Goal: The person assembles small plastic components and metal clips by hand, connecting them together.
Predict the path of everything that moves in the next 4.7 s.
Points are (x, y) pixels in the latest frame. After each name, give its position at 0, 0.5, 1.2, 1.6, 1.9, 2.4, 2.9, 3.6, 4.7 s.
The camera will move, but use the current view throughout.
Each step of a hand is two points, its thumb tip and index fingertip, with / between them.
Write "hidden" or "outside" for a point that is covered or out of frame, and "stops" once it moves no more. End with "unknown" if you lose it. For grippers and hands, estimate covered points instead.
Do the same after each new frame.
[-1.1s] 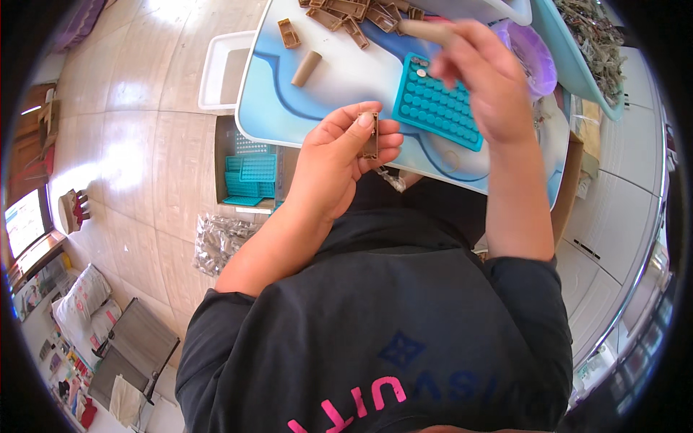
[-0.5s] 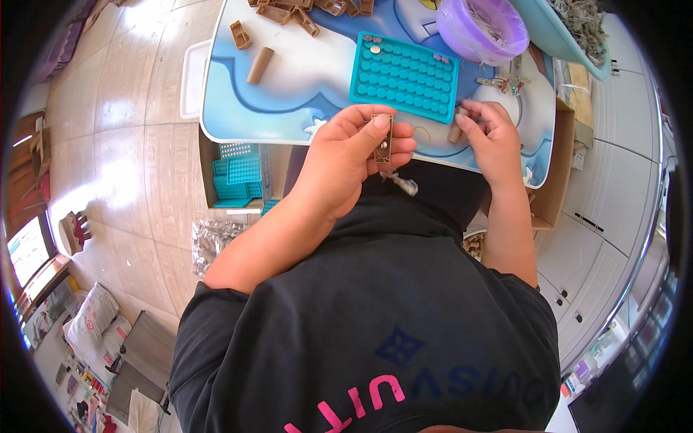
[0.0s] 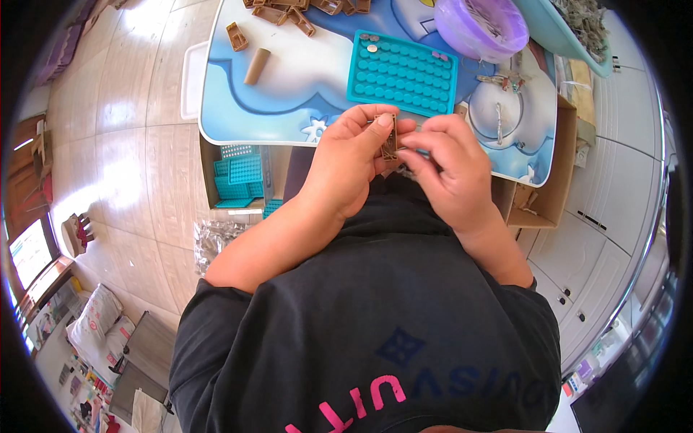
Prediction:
brown plastic housing with dangling clip: (389, 139) (386, 131) (374, 130) (378, 143) (375, 145) (375, 145) (380, 135) (377, 139) (388, 137)
tan rounded plastic cover: (460, 111) (460, 111) (460, 111) (460, 111) (460, 111) (460, 111) (460, 111) (460, 111) (404, 144)
small silver button battery: hidden hidden (476, 104) (435, 87) (432, 88) (425, 94) (388, 132) hidden hidden
left hand: (383, 112)/(394, 111) (379, 100)/(384, 97) (372, 101)/(392, 96) (371, 116)/(396, 115) (375, 130)/(392, 125) (379, 137)/(394, 123) (389, 136)/(404, 125) (382, 119)/(397, 113) (395, 123)/(410, 117)
right hand: (412, 150)/(418, 138) (422, 128)/(421, 123) (455, 104)/(444, 90) (436, 88)/(430, 74) (451, 90)/(448, 79) (431, 99)/(437, 93) (400, 139)/(405, 133) (456, 136)/(473, 96) (395, 168)/(416, 108)

